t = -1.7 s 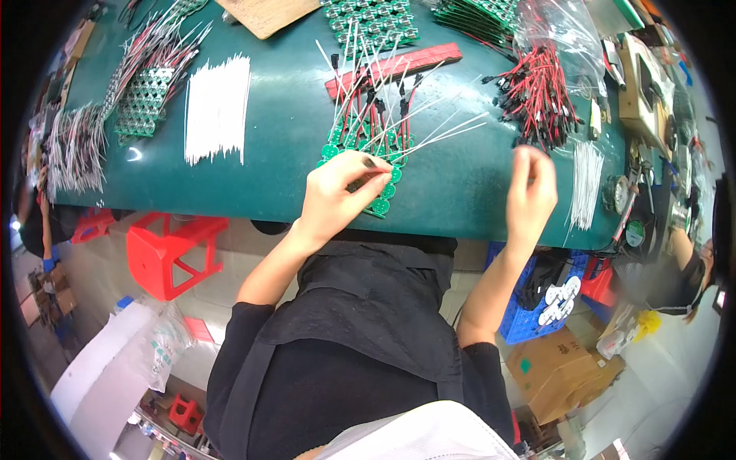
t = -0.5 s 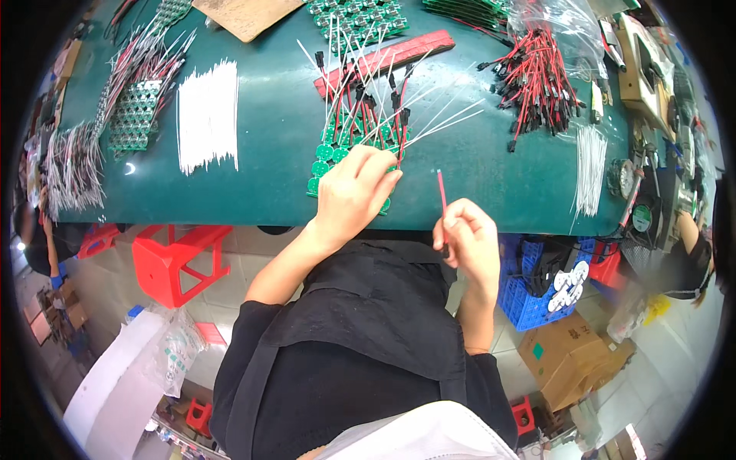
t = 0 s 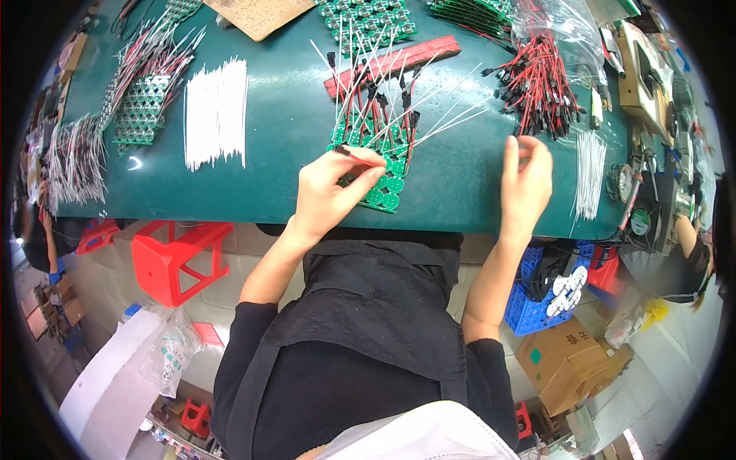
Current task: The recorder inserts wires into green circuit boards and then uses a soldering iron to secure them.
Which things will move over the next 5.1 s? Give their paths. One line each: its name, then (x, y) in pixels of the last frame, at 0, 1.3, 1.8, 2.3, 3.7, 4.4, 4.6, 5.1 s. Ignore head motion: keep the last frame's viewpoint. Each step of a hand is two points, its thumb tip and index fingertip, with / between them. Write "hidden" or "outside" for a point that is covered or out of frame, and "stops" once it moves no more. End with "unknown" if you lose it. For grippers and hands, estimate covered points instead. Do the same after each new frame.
red wire with black connector: (358, 158) (388, 136) stops
red wire with black connector: (521, 125) (439, 207) (341, 165) (340, 163) (368, 133) stops
red wire with black connector: hidden hidden hidden (519, 145) (334, 177) (320, 148) (330, 154) (331, 159)
red wire with black connector: hidden hidden hidden (509, 141) (509, 141) (510, 163) (510, 163) (499, 172)
left hand: (380, 173)/(379, 163) (391, 174)/(390, 164) (368, 171)/(371, 159) (362, 168)/(362, 156) (360, 175)/(364, 165) (348, 161)/(343, 154) stops
right hand: (506, 142)/(518, 146) (455, 226)/(453, 232) (509, 135)/(521, 144) (509, 164)/(513, 168) (473, 171)/(479, 178) (495, 191)/(500, 176) (494, 190)/(495, 180) (480, 187)/(479, 188)

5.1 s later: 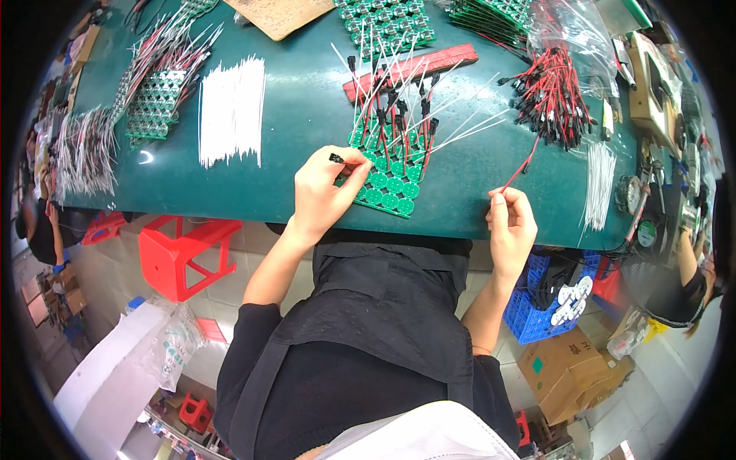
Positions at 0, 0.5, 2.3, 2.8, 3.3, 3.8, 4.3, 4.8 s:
green circuit board panel: (389, 163) (389, 163) (389, 163) (393, 159) (395, 149) stops
red wire with black connector: (348, 162) (367, 134) (367, 134) (367, 134) hidden hidden hidden hidden
red wire with black connector: (512, 181) (417, 216) (343, 171) (356, 152) (354, 135) hidden hidden hidden
small bunch of thin white wires: hidden hidden hidden hidden (597, 192) (599, 186) (590, 186) (572, 195)
left hand: (364, 164)/(360, 160) (379, 179)/(378, 167) (353, 164)/(349, 160) (360, 160)/(355, 152) (365, 157)/(347, 143) (346, 161)/(337, 147) (250, 119)/(240, 126) (240, 118)/(238, 123)
right hand: (493, 195)/(492, 196) (418, 221)/(416, 242) (396, 213)/(408, 191) (401, 211)/(412, 189) (594, 197)/(605, 201) (604, 194)/(608, 190) (567, 184)/(566, 177) (549, 190)/(547, 181)

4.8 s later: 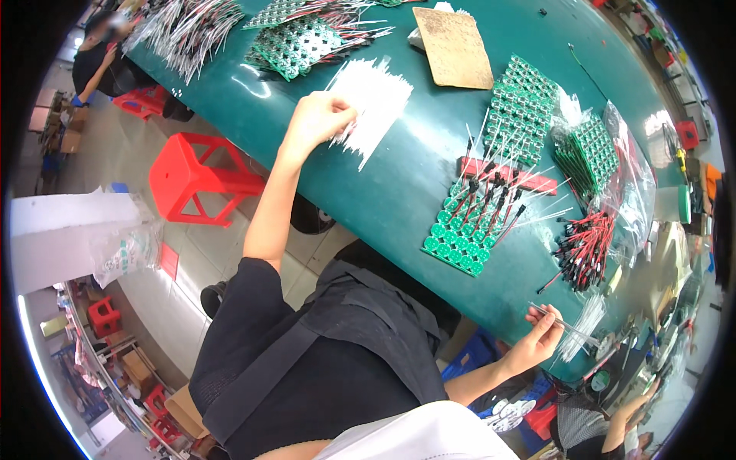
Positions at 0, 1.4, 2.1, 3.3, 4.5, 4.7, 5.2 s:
small bunch of thin white wires: (563, 323) (480, 233) (482, 232) (492, 237) (507, 243) (504, 240) (496, 226)
small bunch of white wires: (351, 122) (430, 183) (425, 185) (456, 194) (449, 203) (464, 210) (448, 215)
left hand: (357, 114)/(350, 116) (429, 212)/(432, 202) (431, 211)/(433, 205) (434, 217)/(440, 204) (442, 223)/(448, 211) (444, 223)/(457, 208) (454, 231)/(453, 221)
right hand: (549, 312)/(550, 305) (450, 225)/(457, 221) (450, 223)/(458, 220) (455, 226)/(465, 221) (470, 235)/(482, 230) (470, 232)/(479, 231) (466, 231)/(476, 230)

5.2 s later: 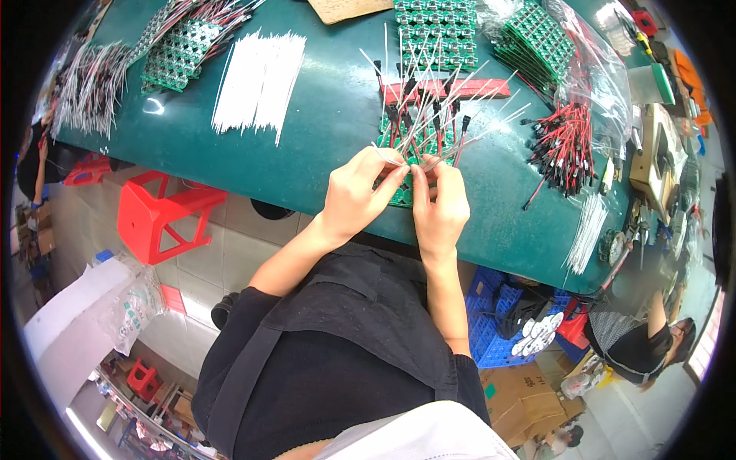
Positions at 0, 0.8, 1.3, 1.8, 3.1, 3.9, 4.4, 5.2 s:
small bunch of thin white wires: (451, 151) (483, 170) (474, 158) (487, 167) (481, 160) (504, 167) (515, 168) (486, 169)
small bunch of white wires: (389, 156) (412, 147) (406, 153) (404, 154) (403, 155) (430, 145) (436, 151) (454, 148)
left hand: (403, 171)/(396, 161) (408, 168)/(411, 147) (418, 172)/(417, 161) (415, 171)/(414, 163) (416, 172)/(412, 164) (423, 170)/(431, 146) (433, 175)/(433, 167) (438, 175)/(450, 148)
right hand: (419, 167)/(429, 162) (442, 170)/(447, 170) (437, 169)/(445, 163) (448, 173)/(459, 163) (449, 171)/(458, 165) (475, 176)/(478, 166) (484, 169)/(484, 166) (462, 172)/(467, 164)

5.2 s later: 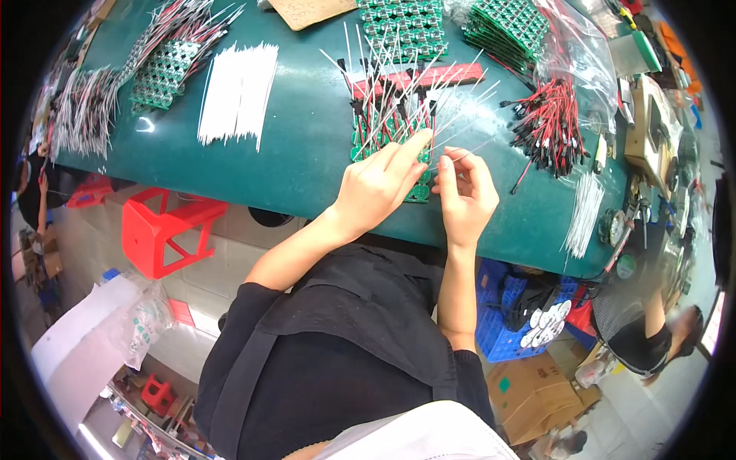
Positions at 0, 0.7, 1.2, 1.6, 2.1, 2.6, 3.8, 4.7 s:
red wire with black connector: (522, 176) (522, 176) (525, 176) (433, 218) (383, 166) (405, 165) (428, 151) (431, 164)
red wire with black connector: hidden hidden hidden hidden hidden hidden (492, 220) (379, 167)
small bunch of red connector wires: hidden hidden hidden hidden (547, 138) (512, 163) (509, 175) (509, 175)
small bunch of thin white wires: (466, 154) (580, 216) hidden hidden hidden hidden hidden hidden
left hand: (416, 165)/(424, 136) (366, 199)/(366, 188) (363, 201)/(365, 189) (379, 219)/(395, 208) (405, 183)/(408, 168) (418, 182)/(414, 174) (425, 178)/(419, 162) (395, 180)/(397, 171)
right hand: (441, 160)/(446, 151) (574, 231)/(583, 226) (516, 188)/(527, 194) (444, 252)/(447, 248) (538, 156)/(556, 144) (499, 191)/(515, 185) (517, 210)/(519, 216) (433, 174)/(437, 161)

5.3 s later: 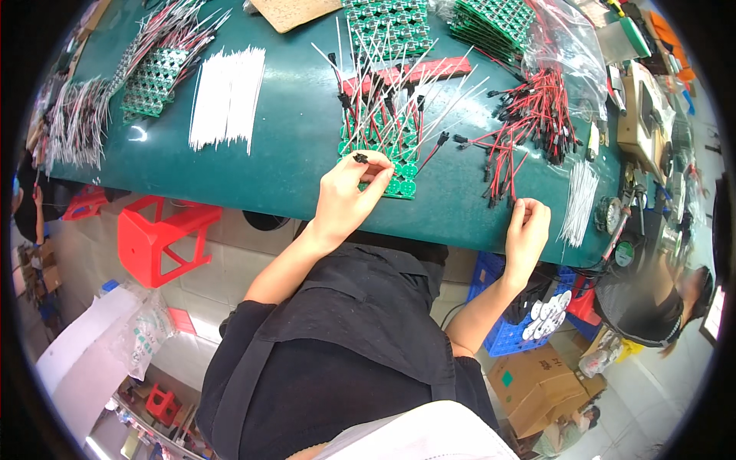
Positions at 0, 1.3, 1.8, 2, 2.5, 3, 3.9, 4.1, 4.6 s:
red wire with black connector: (374, 162) (375, 170) (379, 172) (392, 153) (404, 140) stops
red wire with black connector: (513, 186) (537, 190) (534, 193) (493, 211) (425, 230) (354, 176) (350, 171) (354, 169) (362, 167)
red wire with black connector: hidden hidden hidden hidden (510, 184) (508, 183) (483, 221) (471, 207) (497, 194)
left hand: (388, 171)/(386, 164) (389, 175)/(389, 167) (393, 176)/(389, 165) (398, 172)/(390, 158) (399, 213)/(412, 205) (371, 177)/(374, 165) (375, 174)/(371, 163) stops
right hand: (519, 201)/(522, 205) (530, 206)/(532, 212) (526, 211)/(530, 215) (497, 225)/(503, 218) (442, 224)/(439, 214) (510, 206)/(516, 204) (497, 223)/(506, 216) (469, 207)/(475, 202) (489, 199)/(495, 195)

